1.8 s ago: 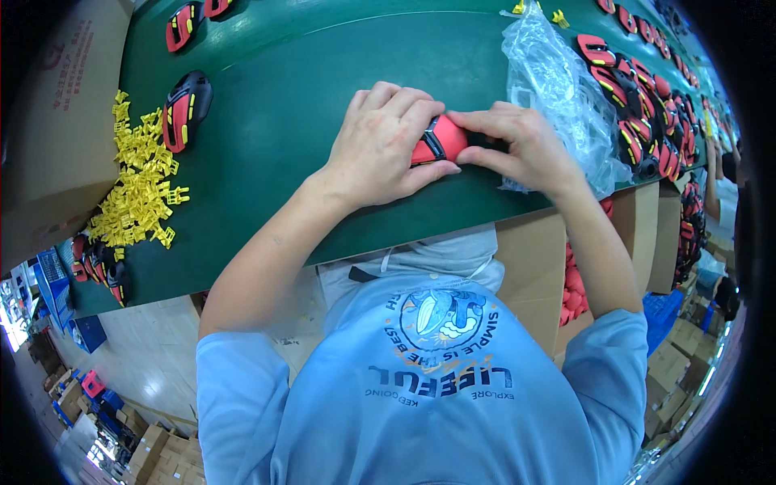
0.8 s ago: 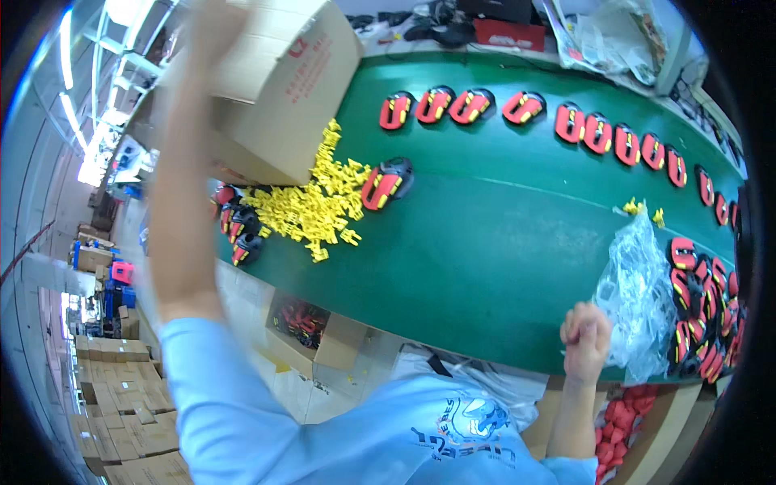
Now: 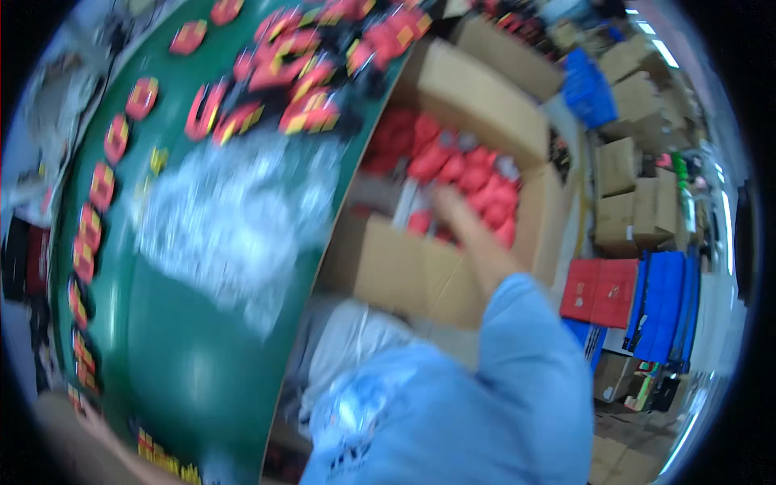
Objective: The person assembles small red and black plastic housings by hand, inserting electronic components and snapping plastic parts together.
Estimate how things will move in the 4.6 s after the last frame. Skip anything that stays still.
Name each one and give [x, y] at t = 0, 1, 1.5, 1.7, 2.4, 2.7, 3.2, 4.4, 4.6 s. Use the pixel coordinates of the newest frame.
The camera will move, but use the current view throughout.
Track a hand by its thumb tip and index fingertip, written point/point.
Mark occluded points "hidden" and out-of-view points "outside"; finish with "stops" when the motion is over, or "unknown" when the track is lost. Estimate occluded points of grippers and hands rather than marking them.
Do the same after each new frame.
red and black mouse housing: [79, 403] [198, 362] [192, 356] [197, 377] [225, 351] [228, 349] [225, 347] [217, 345] [218, 358]
red curved plastic cover: hidden hidden [444, 187] [396, 166] [224, 337] [222, 343] [215, 344] [209, 344] [209, 361]
left hand: [78, 395]/[78, 393] [213, 371]/[174, 350] [204, 371]/[168, 348] [207, 381]/[171, 364] [235, 368]/[190, 348] [236, 366]/[191, 345] [234, 366]/[189, 344] [227, 355]/[188, 342] [226, 371]/[190, 357]
right hand: [436, 205]/[435, 199] [431, 196]/[433, 187] [442, 190]/[445, 186] [411, 170]/[399, 153] [203, 324]/[199, 321] [218, 330]/[195, 331] [237, 354]/[195, 340] [145, 359]/[166, 354] [103, 352]/[170, 370]

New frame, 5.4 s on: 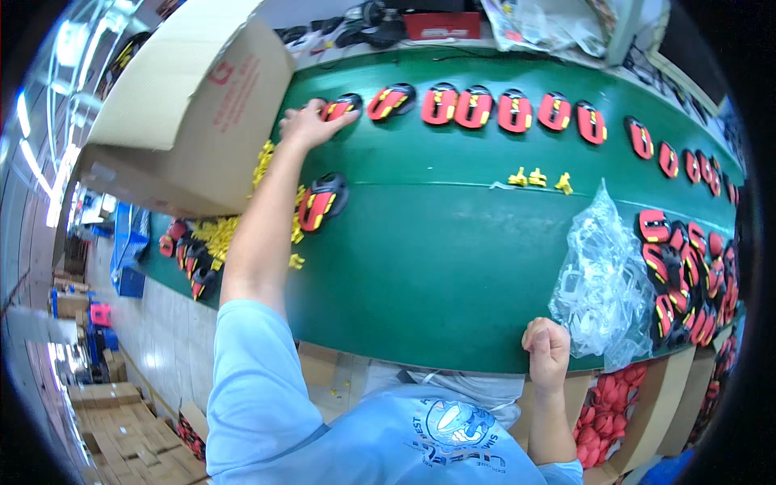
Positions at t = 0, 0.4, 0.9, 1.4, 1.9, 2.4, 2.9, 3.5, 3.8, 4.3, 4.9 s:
red and black mouse housing: [339, 109] [339, 108] [196, 286] [197, 284] [198, 281] [200, 279] [200, 279] [200, 279] [200, 279] [200, 279] hidden
red and black mouse housing: [392, 102] [392, 102] [392, 102] [392, 102] [392, 102] [392, 102] [392, 102] [392, 102] [392, 102] [392, 102] [348, 98]
left hand: [356, 117]/[321, 106] [357, 117]/[330, 105] [209, 304]/[186, 283] [277, 151]/[311, 131] [355, 174]/[397, 156] [179, 293]/[180, 280] [331, 117]/[310, 90] [485, 180]/[464, 129] [526, 182]/[511, 168] [380, 138]/[378, 136] [350, 106]/[320, 95]
right hand: [537, 326]/[528, 348] [524, 340]/[523, 354] [410, 377]/[415, 364] [346, 369]/[314, 347] [352, 360]/[327, 337] [338, 371]/[322, 343] [375, 422]/[366, 398] [512, 170]/[519, 144] [562, 169]/[562, 151] [536, 171]/[531, 158] [486, 308]/[486, 285]

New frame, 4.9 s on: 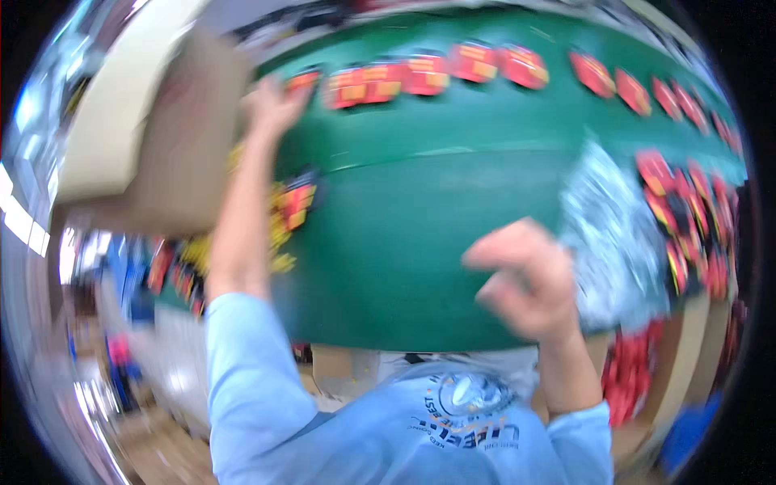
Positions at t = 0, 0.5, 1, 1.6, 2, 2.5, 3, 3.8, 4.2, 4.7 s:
red and black mouse housing: [301, 84] [230, 97] [385, 224] [452, 260] [465, 270] [462, 274] [474, 269] [201, 128] hidden hidden
red and black mouse housing: [346, 89] [346, 89] [346, 89] [346, 89] [346, 89] [346, 89] [346, 89] [346, 89] [346, 89] [274, 95]
red curved plastic cover: hidden hidden [590, 349] [587, 311] [515, 281] [496, 276] [497, 273] [162, 118] hidden hidden
left hand: [304, 91]/[272, 87] [258, 103]/[244, 90] [393, 247]/[398, 198] [442, 278]/[455, 231] [455, 293]/[464, 241] [454, 294]/[469, 244] [480, 295]/[487, 245] [194, 161]/[132, 120] unknown
right hand: [480, 280]/[475, 254] [607, 351]/[610, 347] [575, 353]/[582, 356] [602, 328]/[615, 287] [534, 259]/[517, 242] [494, 290]/[495, 259] [495, 292]/[497, 257] [566, 248]/[548, 280] [527, 243]/[523, 267] [648, 329]/[631, 338]

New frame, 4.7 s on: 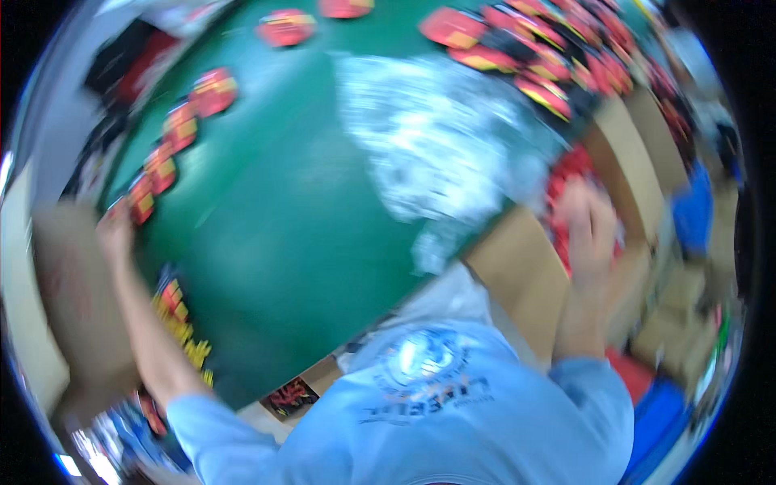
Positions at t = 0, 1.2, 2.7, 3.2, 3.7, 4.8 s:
red and black mouse housing: [119, 213] [323, 269] [341, 283] [334, 277] [330, 271] [311, 292]
red curved plastic cover: hidden [498, 249] [357, 255] [360, 256] [355, 257] [325, 284]
left hand: [112, 226]/[103, 229] [315, 290]/[298, 245] [360, 297]/[322, 244] [351, 295]/[313, 240] [357, 296]/[317, 240] [331, 305]/[296, 265]
right hand: [566, 192]/[555, 208] [506, 227]/[509, 227] [369, 260]/[350, 234] [370, 290]/[338, 243] [370, 275]/[344, 247] [440, 218]/[424, 278]

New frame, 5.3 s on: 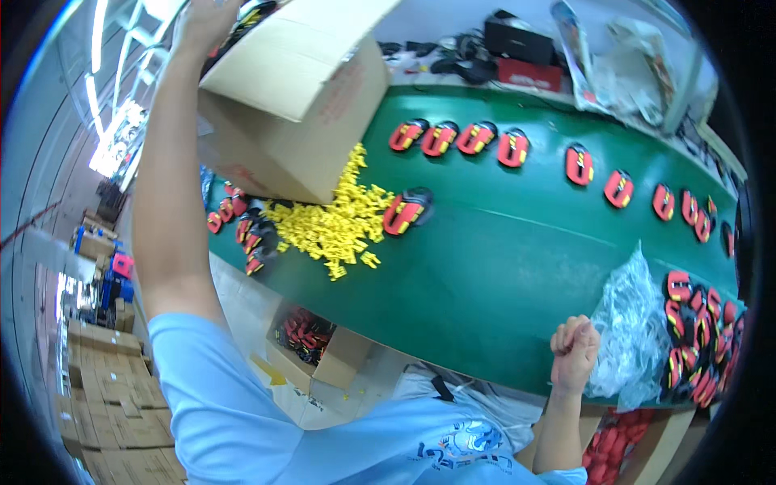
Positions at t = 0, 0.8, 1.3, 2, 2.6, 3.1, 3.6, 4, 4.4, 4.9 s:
red and black mouse housing: [409, 135] [403, 100] [474, 262] [514, 308] [519, 315] [517, 321] [519, 317] [524, 320] [516, 303] outside
red curved plastic cover: hidden hidden hidden [632, 431] [540, 331] [538, 327] [543, 322] [539, 324] [534, 307] hidden
left hand: outside [413, 110]/[405, 95] [462, 274]/[473, 238] [492, 314]/[525, 286] [502, 327]/[534, 296] [503, 329]/[536, 300] [502, 326]/[535, 297] [526, 342]/[542, 303] [520, 325]/[536, 287] outside
right hand: [588, 319]/[570, 341] [604, 452]/[604, 450] [563, 445]/[561, 445] [633, 445]/[639, 435] [552, 324]/[547, 317] [542, 326]/[546, 308] [539, 340]/[548, 311] [552, 332]/[554, 316] [648, 281]/[615, 315] [587, 297]/[577, 318]

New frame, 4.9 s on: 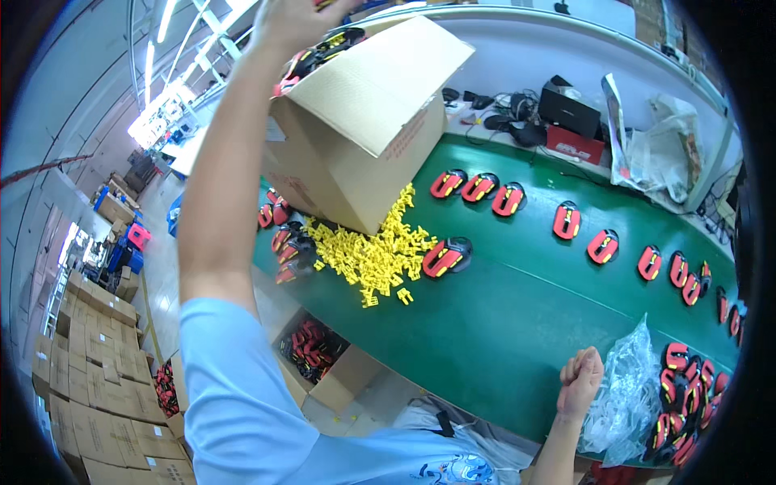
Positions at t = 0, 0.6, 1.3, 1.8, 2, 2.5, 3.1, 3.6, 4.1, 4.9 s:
red and black mouse housing: [449, 184] [410, 160] [510, 296] [530, 345] [530, 345] [530, 345] [527, 347] [519, 355] [519, 355] [522, 360]
red curved plastic cover: hidden hidden hidden [591, 450] [535, 401] [506, 406] [549, 353] [541, 364] [545, 362] [538, 365]
left hand: outside [425, 164]/[421, 164] [494, 290]/[513, 262] [516, 404]/[545, 368] [519, 424]/[535, 399] [514, 418]/[500, 422] [518, 366]/[541, 326] [512, 374]/[541, 326] [511, 375]/[536, 326] [519, 380]/[542, 340]
right hand: [592, 349]/[580, 368] [618, 460]/[599, 470] outside [586, 444]/[614, 424] [519, 415]/[562, 375] [501, 415]/[516, 388] [548, 361]/[555, 347] [538, 378]/[548, 349] [533, 380]/[548, 345] [534, 379]/[543, 354]

